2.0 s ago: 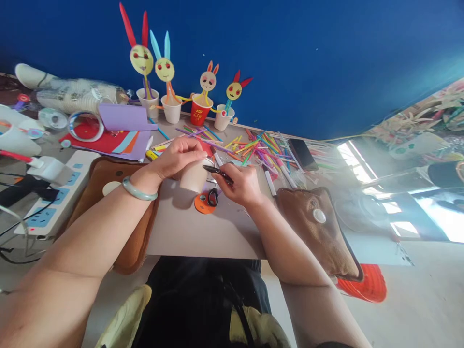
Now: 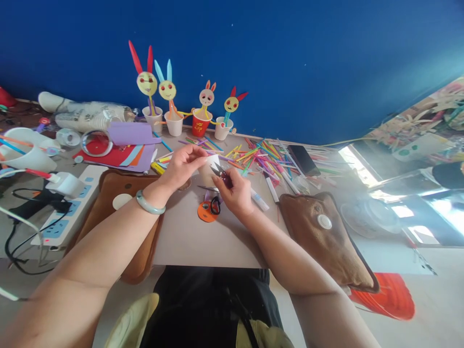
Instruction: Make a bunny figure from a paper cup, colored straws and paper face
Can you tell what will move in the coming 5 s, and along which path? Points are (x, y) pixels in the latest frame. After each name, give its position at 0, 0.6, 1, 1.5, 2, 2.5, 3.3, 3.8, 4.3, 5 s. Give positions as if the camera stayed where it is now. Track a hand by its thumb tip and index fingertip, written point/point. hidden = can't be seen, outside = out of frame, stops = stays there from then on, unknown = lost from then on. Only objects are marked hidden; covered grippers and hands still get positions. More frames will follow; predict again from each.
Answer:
white paper cup: (209, 165) (217, 161) (217, 160) (216, 159) (217, 159) (218, 160) (218, 160) (219, 155) stops

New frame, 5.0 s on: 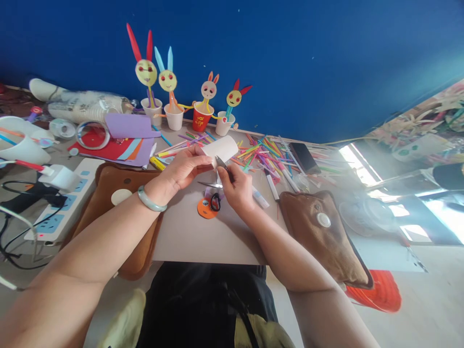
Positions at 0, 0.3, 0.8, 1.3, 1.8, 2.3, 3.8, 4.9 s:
white paper cup: (220, 150) (220, 150) (220, 150) (226, 150) (222, 152) (220, 152) (216, 157) (183, 134)
small black thread snips: (225, 168) (225, 168) (225, 168) (232, 167) (224, 169) (223, 169) (224, 180) (252, 162)
left hand: (215, 159)/(201, 159) (215, 159)/(202, 159) (215, 158)/(201, 159) (214, 157)/(203, 158) (214, 157)/(200, 158) (215, 160)/(202, 159) (204, 153)/(194, 148) (177, 138)/(170, 130)
right hand: (218, 166)/(226, 180) (218, 166)/(226, 180) (218, 167)/(227, 180) (230, 168)/(230, 179) (217, 169)/(225, 179) (217, 169)/(227, 180) (213, 181)/(219, 177) (248, 164)/(247, 162)

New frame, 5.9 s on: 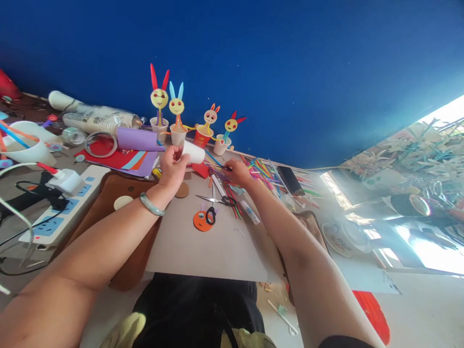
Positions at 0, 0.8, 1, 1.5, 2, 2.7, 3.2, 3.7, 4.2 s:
white paper cup: (193, 153) (201, 159) (202, 158) (203, 161) (204, 163) (204, 159) (207, 165) (210, 170) (211, 172)
small black thread snips: (227, 168) (228, 189) (229, 188) (232, 182) (234, 180) (233, 184) (234, 188) stops
left hand: (187, 155)/(183, 150) (195, 159)/(196, 157) (197, 160)/(198, 158) (202, 168)/(204, 164) (205, 169)/(208, 169) (213, 173)/(198, 141) (213, 178)/(209, 156) (217, 184)/(214, 165) (220, 185)/(216, 166)
right hand: (222, 170)/(223, 171) (219, 188)/(217, 189) (219, 186)/(220, 191) (220, 185)/(222, 191) (221, 182)/(219, 191) (220, 183)/(220, 190) (221, 188)/(223, 195) stops

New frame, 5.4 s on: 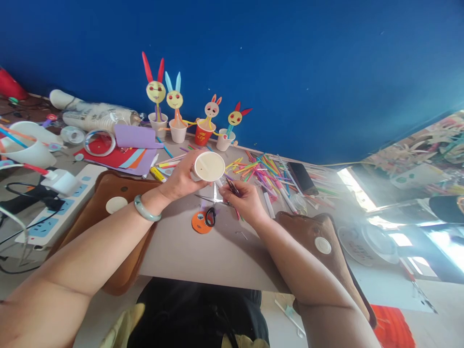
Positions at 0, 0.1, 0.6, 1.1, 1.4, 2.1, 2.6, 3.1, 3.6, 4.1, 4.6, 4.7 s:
small black thread snips: (233, 188) (232, 188) (230, 191) (225, 194) (223, 196) (222, 196) (222, 197) (224, 196) (224, 195) (226, 193) stops
left hand: (216, 181)/(210, 155) (216, 181)/(210, 154) (214, 178)/(207, 150) (211, 178)/(208, 151) (214, 182)/(210, 155) (212, 182)/(211, 156) (212, 182)/(214, 156) (214, 184)/(213, 158) (216, 185)/(212, 157) (216, 184)/(212, 156) (206, 178)/(218, 159) (206, 174)/(217, 158)
right hand: (218, 189)/(222, 195) (217, 190)/(222, 195) (215, 191)/(218, 193) (212, 194)/(216, 200) (208, 196)/(213, 203) (207, 198)/(213, 205) (207, 198)/(213, 206) (210, 196)/(213, 203) (209, 196)/(212, 203) (211, 195)/(213, 201) stops

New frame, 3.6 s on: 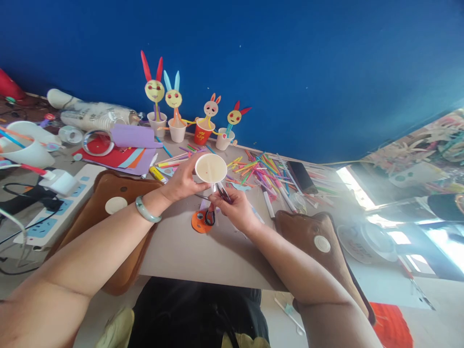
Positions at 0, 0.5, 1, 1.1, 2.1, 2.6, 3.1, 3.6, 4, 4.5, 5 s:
white paper cup: (210, 169) (211, 169) (213, 169) (213, 169) (208, 177) (207, 177) (209, 177) (211, 174) (213, 173) (207, 176) (208, 179)
small black thread snips: (224, 194) (226, 192) (227, 191) (227, 191) (217, 199) (217, 199) (217, 199) (220, 194) (223, 194) (218, 198) (217, 201)
left hand: (215, 184)/(211, 157) (215, 184)/(211, 155) (205, 177)/(218, 158) (205, 173)/(216, 157) (192, 152)/(206, 163) (204, 172)/(206, 166) (212, 168)/(207, 166) (191, 150)/(210, 162) (201, 156)/(211, 161) (209, 170)/(206, 165) (210, 167)/(205, 166)

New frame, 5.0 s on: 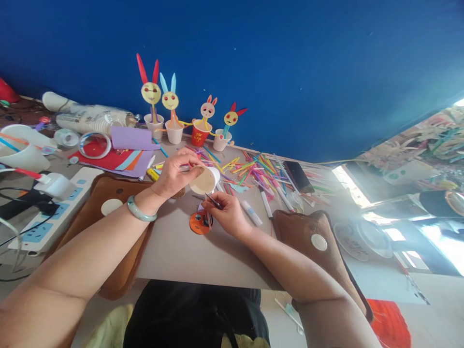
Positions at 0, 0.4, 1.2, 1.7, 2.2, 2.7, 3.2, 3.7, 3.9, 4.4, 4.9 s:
white paper cup: (205, 180) (206, 180) (211, 178) (220, 178) (217, 182) (218, 181) (219, 184) (221, 184) (222, 184) (218, 178) (211, 172)
small black thread snips: (215, 202) (214, 202) (217, 201) (219, 201) (222, 200) (222, 200) (222, 202) (223, 203) (223, 203) (223, 198) (229, 192)
pale translucent straw: (205, 200) (204, 200) (207, 199) (211, 198) (211, 200) (212, 200) (212, 200) (213, 200) (212, 200) (211, 194) (209, 166)
left hand: (207, 168)/(202, 168) (209, 173)/(204, 169) (202, 169)/(209, 169) (203, 163)/(210, 168) (207, 171)/(200, 166) (208, 172)/(199, 178) (207, 175)/(206, 178) (209, 175)/(212, 180) (210, 175)/(213, 180) (208, 170)/(207, 174) (209, 179)/(202, 188)
right hand: (202, 202)/(207, 207) (202, 204)/(205, 208) (208, 200)/(208, 200) (216, 201)/(213, 198) (226, 192)/(225, 199) (226, 192)/(226, 197) (227, 192)/(230, 199) (226, 193)/(231, 199) (227, 193)/(232, 199) (228, 188)/(226, 188) (221, 190)/(226, 177)

